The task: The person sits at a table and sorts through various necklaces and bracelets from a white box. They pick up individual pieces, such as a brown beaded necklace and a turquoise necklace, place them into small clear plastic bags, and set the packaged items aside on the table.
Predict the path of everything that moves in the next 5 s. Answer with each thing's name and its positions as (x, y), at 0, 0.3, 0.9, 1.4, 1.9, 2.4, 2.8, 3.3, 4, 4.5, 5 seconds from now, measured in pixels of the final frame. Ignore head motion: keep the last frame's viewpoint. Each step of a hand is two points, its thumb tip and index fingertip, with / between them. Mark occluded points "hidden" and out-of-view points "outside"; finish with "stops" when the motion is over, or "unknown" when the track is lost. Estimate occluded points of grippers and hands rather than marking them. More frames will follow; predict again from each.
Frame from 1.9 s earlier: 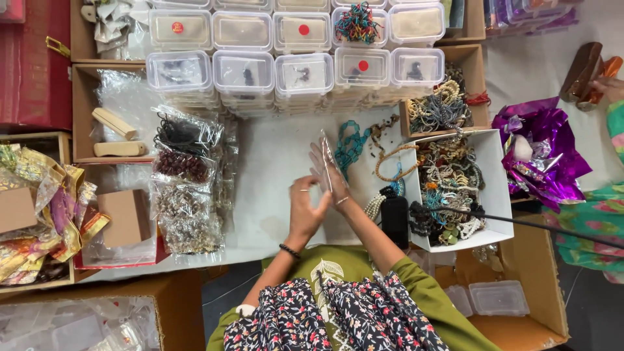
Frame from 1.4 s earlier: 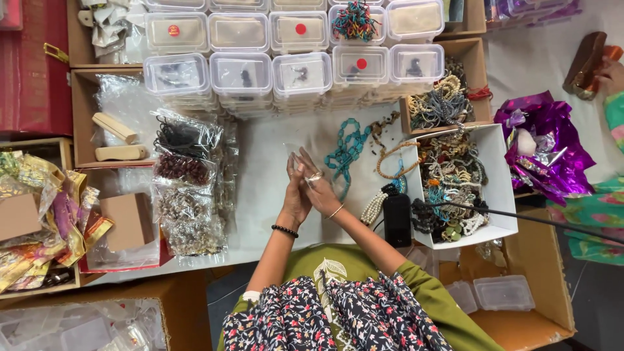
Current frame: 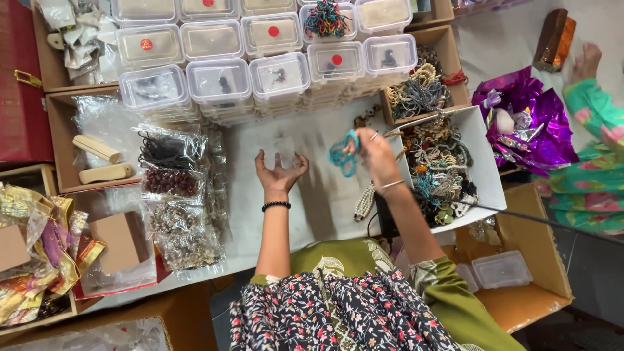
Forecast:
turquoise bead necklace: (344, 154) (350, 144) (303, 137) (280, 142) (273, 141) (280, 143) (283, 141) (302, 134) (302, 146) (303, 148) (303, 152)
small clear plastic bag: (283, 154) (289, 157) (288, 157) (286, 161) (284, 161) (265, 141) (273, 141) (292, 144) (299, 156) stops
left hand: (260, 151)/(278, 151) (266, 153)/(284, 153) (264, 155)/(285, 148) (261, 155)/(285, 146) (256, 157)/(283, 151) (256, 155)/(239, 144) (274, 152)/(278, 145) (292, 152)/(290, 144) (289, 158)/(287, 154) stops
right hand: (364, 131)/(353, 139) (392, 118)/(368, 117) (322, 125)/(316, 108) (294, 133)/(288, 117) (282, 131)/(278, 119) (289, 129)/(287, 119) (294, 127)/(292, 116) (321, 117)/(318, 108) (313, 138)/(311, 131) (311, 143)/(307, 139) (314, 147)/(310, 142)

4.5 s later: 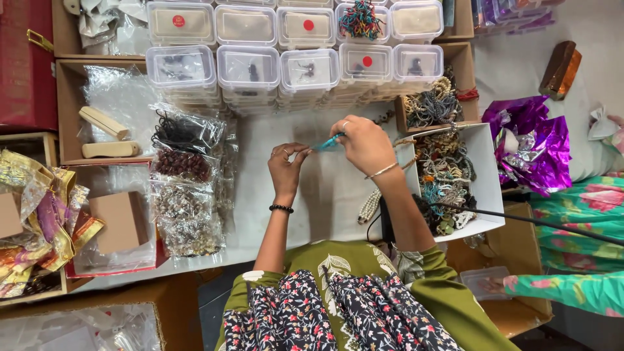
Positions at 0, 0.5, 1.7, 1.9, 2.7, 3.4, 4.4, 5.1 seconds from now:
turquoise bead necklace: (328, 143) (324, 147) (321, 160) (320, 162) (322, 167) (319, 173) (317, 169) (317, 166)
small clear plastic bag: (320, 150) (320, 148) (320, 159) (320, 162) (322, 167) (318, 166) stops
left hand: (309, 151)/(307, 148) (310, 150)/(307, 147) (303, 155)/(300, 153) (303, 165)/(301, 164) (301, 167)/(297, 164) (294, 146)/(295, 146) (294, 169)/(295, 167) (293, 169)/(297, 167)
right hand: (338, 140)/(334, 135) (337, 144)/(333, 138) (344, 161)/(351, 157) (344, 171)/(349, 167) (346, 174)/(351, 168) (337, 144)/(340, 137) (341, 159)/(340, 155) (341, 164)/(338, 160)

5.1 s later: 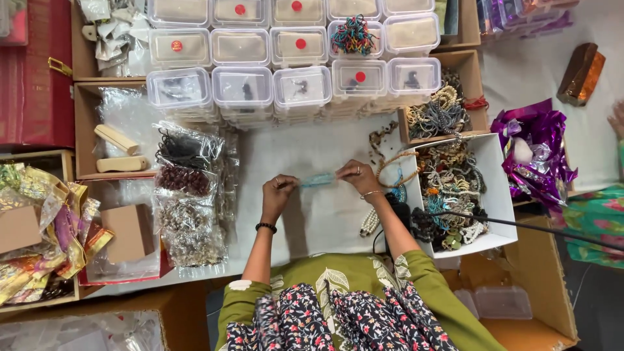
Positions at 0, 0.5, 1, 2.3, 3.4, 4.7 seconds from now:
turquoise bead necklace: (317, 180) (316, 181) (317, 183) (303, 189) (307, 200) (170, 220)
small clear plastic bag: (317, 180) (316, 181) (317, 183) (303, 188) (308, 200) (170, 220)
left hand: (293, 184)/(297, 181) (298, 185)/(298, 182) (301, 199)/(292, 205) (313, 200)/(310, 192) (270, 198)/(304, 189) (175, 213)/(135, 232)
right hand: (341, 178)/(338, 174) (345, 180)/(333, 177) (334, 185)/(334, 174) (321, 195)/(318, 183) (327, 201)/(324, 194) (339, 200)/(332, 199)

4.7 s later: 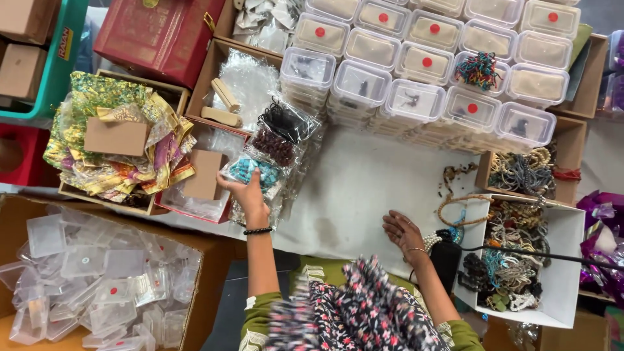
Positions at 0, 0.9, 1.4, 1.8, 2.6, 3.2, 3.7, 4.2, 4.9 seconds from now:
turquoise bead necklace: (253, 173) (273, 175) stops
small clear plastic bag: (253, 173) (273, 175) stops
small clear plastic bag: hidden hidden hidden (257, 74) (367, 159) (369, 179) (366, 176) (375, 184) (375, 184)
cream bead necklace: hidden hidden hidden hidden hidden hidden (584, 240) (486, 202) hidden
left hand: (257, 169)/(218, 172) (248, 137)/(241, 128) (274, 81)/(254, 78) (267, 73)/(257, 74) (360, 190)/(372, 191) (353, 190)/(360, 182) (378, 211)/(380, 198) (430, 178)/(442, 196) (383, 223)/(383, 194)
right hand: (398, 217)/(390, 213) (401, 218)/(394, 215) (404, 220)/(397, 218) (406, 222)/(397, 220) (403, 219)/(395, 216) (510, 255)/(519, 246) outside/(621, 260) (539, 207)/(535, 204) (486, 224)/(490, 231)

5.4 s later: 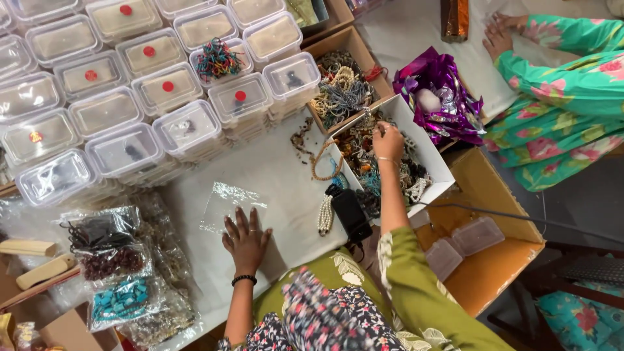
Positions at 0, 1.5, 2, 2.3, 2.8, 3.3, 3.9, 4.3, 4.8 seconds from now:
white pearl multi-strand bracelet with black beads: (418, 189) hidden hidden (415, 187) (423, 174) (370, 167) stops
beige woven bead bracelet: hidden hidden hidden hidden hidden (396, 175) (396, 175) (396, 172) (419, 182)
right hand: (376, 130)/(379, 124) (403, 145)/(416, 145) (410, 193)/(411, 184) (423, 173)/(428, 164) (430, 172)/(435, 166) (419, 164)/(424, 160) (411, 171)/(416, 169) (408, 170)/(415, 171) (368, 176)/(376, 170)

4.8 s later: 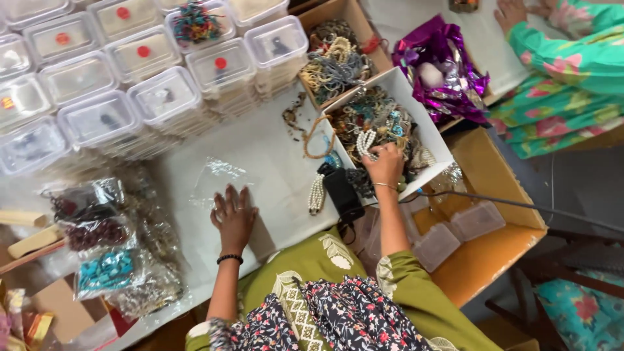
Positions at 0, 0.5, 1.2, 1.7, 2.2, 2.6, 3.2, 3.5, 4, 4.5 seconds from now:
white pearl multi-strand bracelet with black beads: (367, 144) (320, 159) (265, 188) (245, 186) (285, 195) (292, 185) (283, 203) (247, 206) (255, 192) (273, 205)
white pearl multi-strand bracelet: (316, 194) (316, 194) (316, 194) (313, 198) (298, 208) (300, 192) (303, 189) (367, 129) (369, 139) (369, 139)
left hand: (255, 210)/(242, 188) (274, 187)/(265, 166) (268, 191)/(274, 189) (252, 198)/(251, 197) (286, 214)/(287, 203) (283, 211)/(279, 198) (274, 205)/(287, 206) (241, 207)/(256, 204) (245, 198)/(261, 178) (248, 206)/(263, 210)
right hand: (363, 156)/(371, 150) (339, 147)/(338, 149) (305, 167)/(311, 167) (314, 179)/(323, 173) (299, 193)/(290, 194) (286, 192)/(293, 179) (320, 167)/(317, 171) (393, 133)/(394, 123) (264, 214)/(264, 198) (269, 194)/(259, 206)

